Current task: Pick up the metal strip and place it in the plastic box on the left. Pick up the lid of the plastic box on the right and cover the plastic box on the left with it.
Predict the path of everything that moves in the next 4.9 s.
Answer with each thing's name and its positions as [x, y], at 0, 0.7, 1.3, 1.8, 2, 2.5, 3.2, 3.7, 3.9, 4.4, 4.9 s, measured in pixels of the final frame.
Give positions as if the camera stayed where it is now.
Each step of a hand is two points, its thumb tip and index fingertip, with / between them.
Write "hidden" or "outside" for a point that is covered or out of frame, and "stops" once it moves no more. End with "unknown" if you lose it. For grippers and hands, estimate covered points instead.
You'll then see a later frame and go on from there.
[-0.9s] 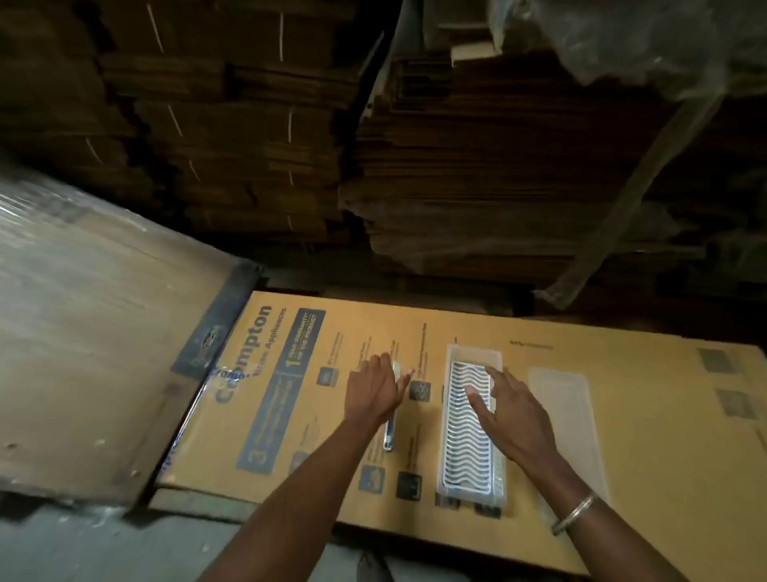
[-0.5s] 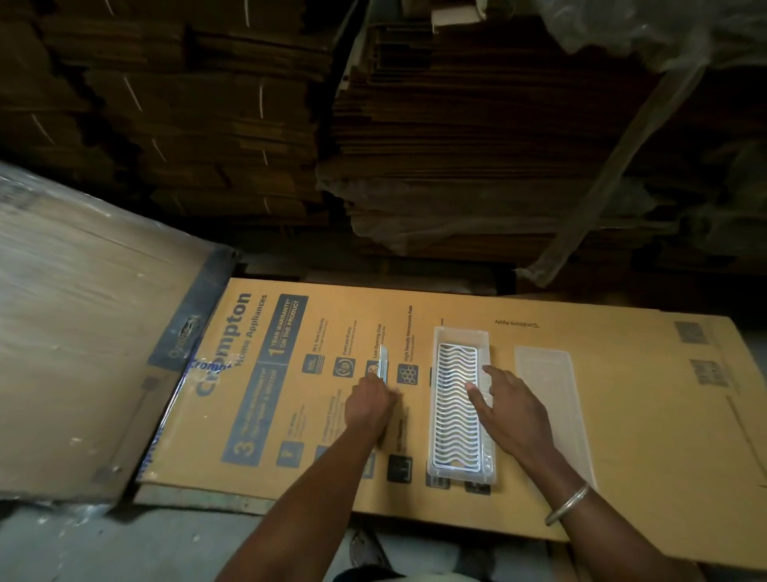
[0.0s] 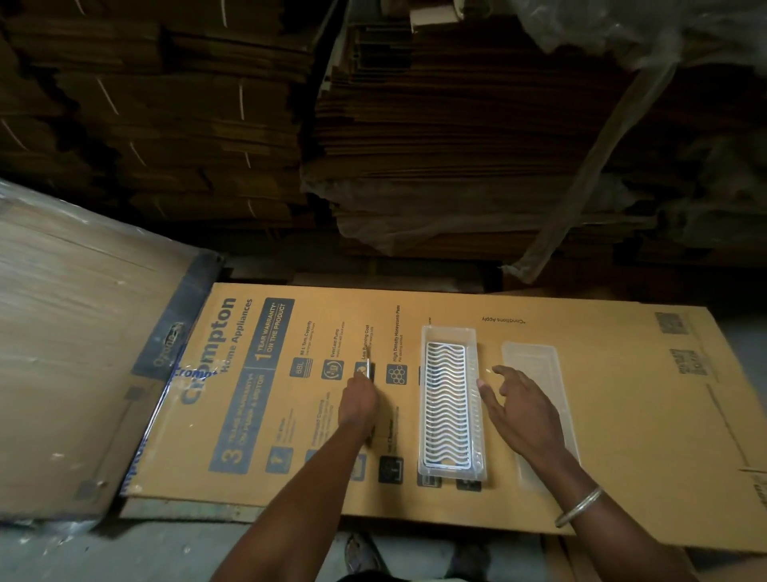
metal strip (utility knife): [368, 397] [391, 347] [416, 357] [453, 386] [448, 387] [452, 394] [447, 398] stops
translucent plastic lid: [541, 410] [541, 410] [541, 410] [541, 410] [541, 410] [541, 410] [545, 407] [457, 396] [453, 403] stops
left hand: [366, 386]/[363, 385] [391, 350]/[401, 343] [415, 361]/[425, 360] [445, 392]/[436, 376] [441, 385]/[435, 373] [438, 389]/[441, 389] [434, 383]/[419, 368] [418, 420]/[419, 432] [417, 445]/[418, 443] [429, 471]/[416, 448] [424, 447]/[412, 437]
right hand: [484, 381]/[495, 368] [483, 371]/[493, 361] [494, 377]/[506, 365] [548, 419]/[569, 414] [545, 421]/[564, 416] [535, 426]/[556, 417] [508, 420]/[560, 393] [422, 413]/[467, 367] [416, 420]/[460, 375] [443, 398]/[462, 374] [462, 366]/[474, 328]

